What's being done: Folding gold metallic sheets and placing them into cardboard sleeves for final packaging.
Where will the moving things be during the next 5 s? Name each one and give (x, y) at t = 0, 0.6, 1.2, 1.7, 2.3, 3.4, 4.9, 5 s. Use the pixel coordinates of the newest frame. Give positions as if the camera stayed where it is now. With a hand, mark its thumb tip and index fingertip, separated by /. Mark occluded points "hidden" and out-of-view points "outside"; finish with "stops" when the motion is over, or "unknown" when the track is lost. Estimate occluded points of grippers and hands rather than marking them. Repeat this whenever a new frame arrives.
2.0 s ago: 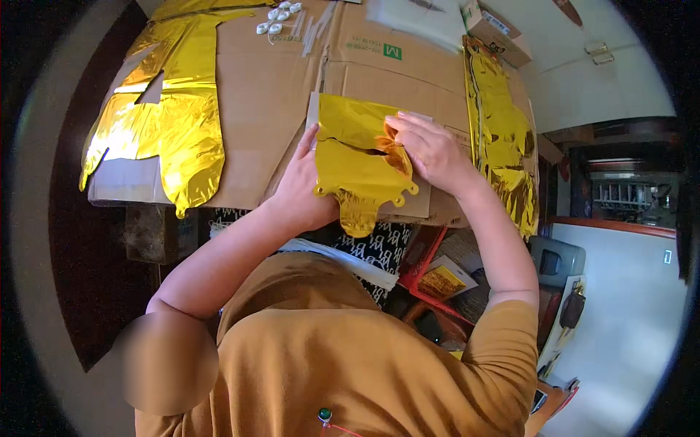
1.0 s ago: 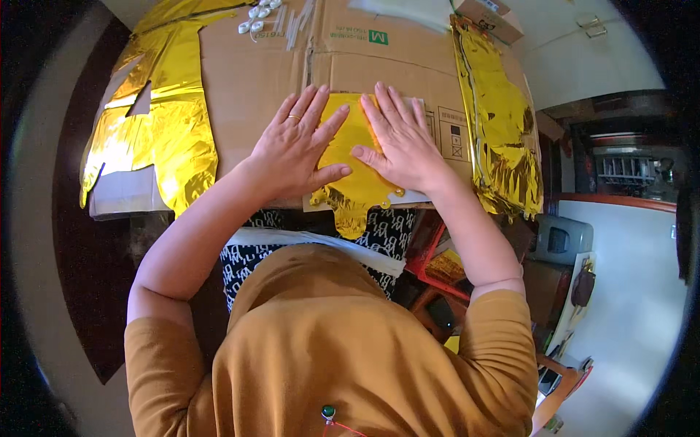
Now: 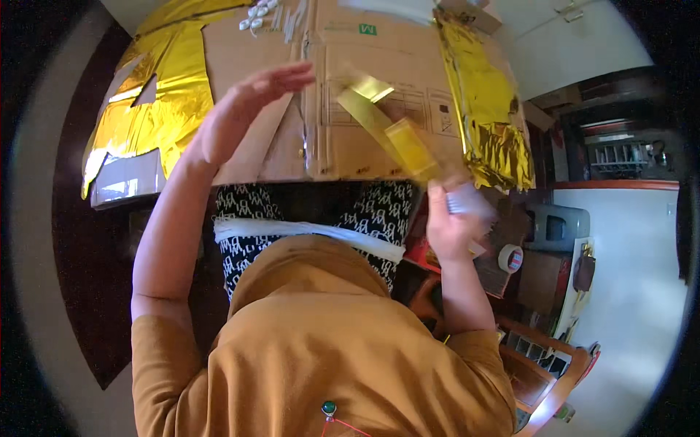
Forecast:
gold foil balloon sheet: (392, 133) (382, 134) (383, 132) (377, 146) (382, 149) (376, 147) (382, 136) (388, 124)
printed cardboard card with grey back: (410, 153) (383, 154) (370, 155) (365, 165) (373, 170) (379, 67) (366, 131) (366, 130)
left hand: (274, 90)/(311, 78) (337, 119)/(330, 88) (382, 166)/(371, 105) (361, 178)/(370, 117) (363, 181)/(376, 120) (362, 196)/(378, 168) (324, 90)/(328, 75) (321, 99)/(327, 77)
right hand: (428, 183)/(426, 168) (386, 169)/(375, 156) (440, 166)/(443, 189) (420, 188)/(410, 192) (437, 187)/(433, 191) (391, 60)/(393, 36) (422, 126)/(423, 111) (406, 137)/(405, 122)

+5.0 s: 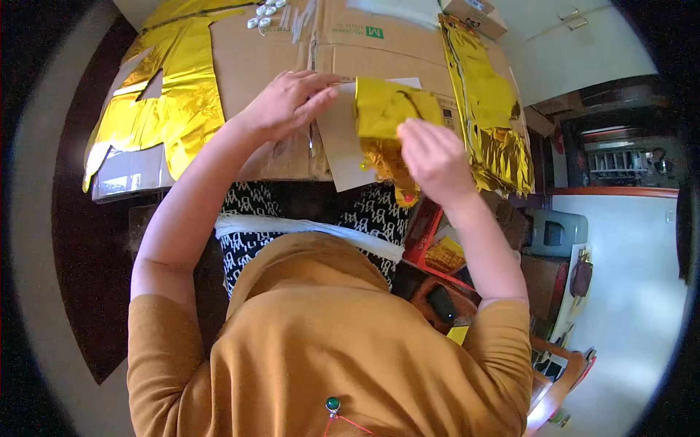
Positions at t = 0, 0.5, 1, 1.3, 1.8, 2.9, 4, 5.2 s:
gold foil balloon sheet: (394, 126) (397, 127) (383, 111) (374, 113) (372, 53) (365, 99) (364, 102) (374, 125)
left hand: (328, 98)/(335, 77) (369, 113)/(373, 94) (354, 91)/(355, 92) (344, 86)/(342, 87) (289, 30)/(294, 9) (326, 161)/(333, 125) (337, 186)/(347, 164) (323, 197)/(321, 212)
right hand: (411, 139)/(411, 125) (440, 80)/(437, 67) (427, 65)/(428, 64) (421, 70)/(423, 70) (433, 98)/(423, 84) (334, 198)/(339, 153) (419, 156)/(430, 146) (412, 197)/(403, 197)

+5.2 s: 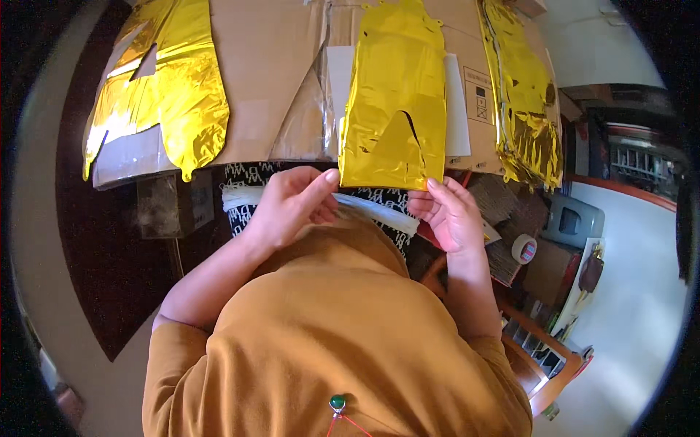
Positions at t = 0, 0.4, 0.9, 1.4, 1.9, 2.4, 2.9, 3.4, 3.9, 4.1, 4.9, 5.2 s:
gold foil balloon sheet: (396, 98) (403, 99) (404, 98) (402, 98) (395, 95) (400, 96) (403, 101) (408, 115) (412, 111) (411, 100) (400, 70) (398, 71)
left hand: (336, 178)/(333, 192) (360, 173)/(359, 186) (371, 169)/(375, 185) (371, 174)/(378, 187) (372, 176)/(378, 187) (372, 179)/(378, 182) (372, 174)/(378, 180) (369, 171)/(375, 186) (375, 152)/(373, 164) (350, 130)/(343, 121) (354, 146)/(373, 128) (350, 148)/(370, 129)
right hand: (434, 181)/(424, 179) (433, 180)/(421, 179) (419, 173)/(400, 169) (397, 172)/(381, 170) (397, 175)/(381, 172) (425, 167)/(416, 164) (412, 169)/(399, 167) (402, 186)/(394, 179) (406, 177)/(396, 166) (405, 161)/(398, 152) (408, 127)/(406, 123) (418, 167)/(453, 128)

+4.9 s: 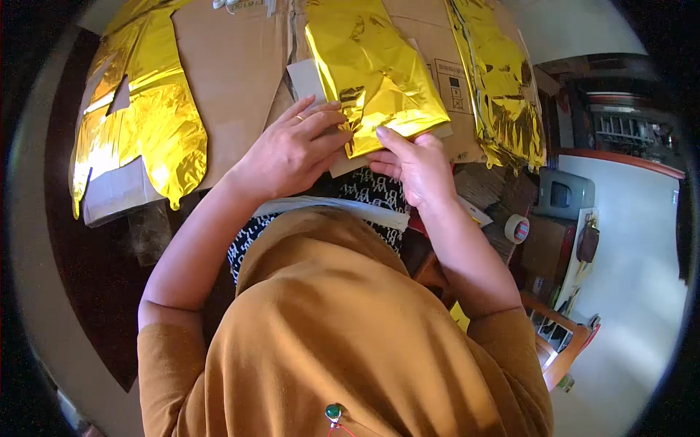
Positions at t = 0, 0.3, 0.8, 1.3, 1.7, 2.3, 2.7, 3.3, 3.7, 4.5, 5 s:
gold foil balloon sheet: (370, 72) (368, 74) (364, 69) (364, 68) (362, 67) (359, 69) (363, 70) (363, 69) (360, 70) (365, 77) (371, 91)
left hand: (333, 154)/(349, 134) (329, 157)/(347, 135) (365, 136)/(367, 92) (392, 148)/(367, 84) (391, 151)/(368, 84) (394, 150)/(366, 82) (358, 128)/(363, 78) (339, 119)/(361, 74) (295, 108)/(314, 76) (318, 144)/(326, 125) (315, 152)/(322, 137)
right hand: (384, 128)/(382, 124) (398, 167)/(428, 125) (350, 183)/(352, 141) (370, 184)/(367, 144) (380, 178)/(385, 130) (367, 188)/(370, 129) (365, 188)/(372, 127) (345, 205)/(339, 153) (350, 195)/(348, 151) (419, 132)/(429, 129) (427, 169)/(413, 150)

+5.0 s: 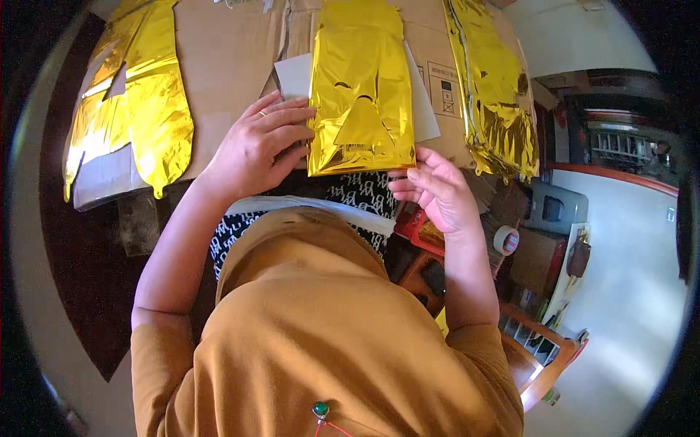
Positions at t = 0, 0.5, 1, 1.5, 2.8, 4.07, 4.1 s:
gold foil balloon sheet: (360, 90) (365, 93) (366, 105) (363, 106) (355, 104) (360, 100) (360, 97)
left hand: (300, 148)/(308, 133) (292, 150)/(297, 133) (310, 191)/(301, 175) (321, 196)/(315, 190) (311, 181)/(311, 186) (321, 181)/(322, 180) (323, 178)/(324, 177)
right hand: (412, 171)/(400, 152) (394, 176)/(387, 170) (405, 185)/(397, 183) (404, 186)/(396, 182) (406, 179)/(400, 178) (414, 168)/(420, 173) (415, 162)/(421, 167)

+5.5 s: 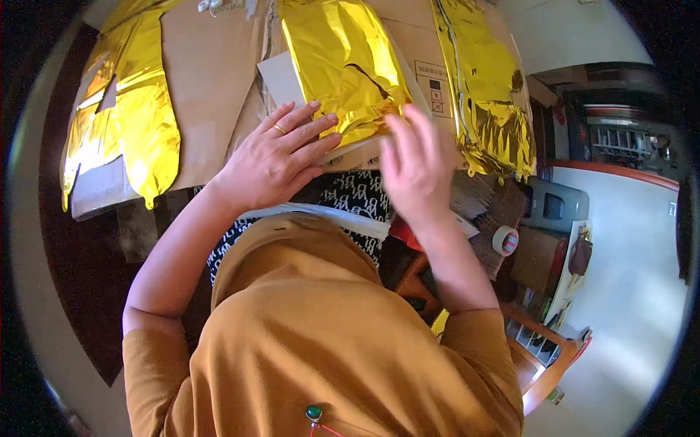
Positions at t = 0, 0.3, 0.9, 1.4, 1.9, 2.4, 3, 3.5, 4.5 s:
left hand: (311, 170)/(337, 134) (313, 168)/(338, 131) (330, 123)/(336, 85) (344, 136)/(351, 85) (344, 135)/(350, 86) unknown
right hand: (386, 140)/(392, 114) (360, 162)/(366, 128) (347, 165)/(354, 128) (395, 131)/(407, 115) (407, 107)/(411, 106) (407, 106)/(410, 111) (408, 97)/(410, 99) (408, 97)/(411, 95) (405, 102)/(414, 97)

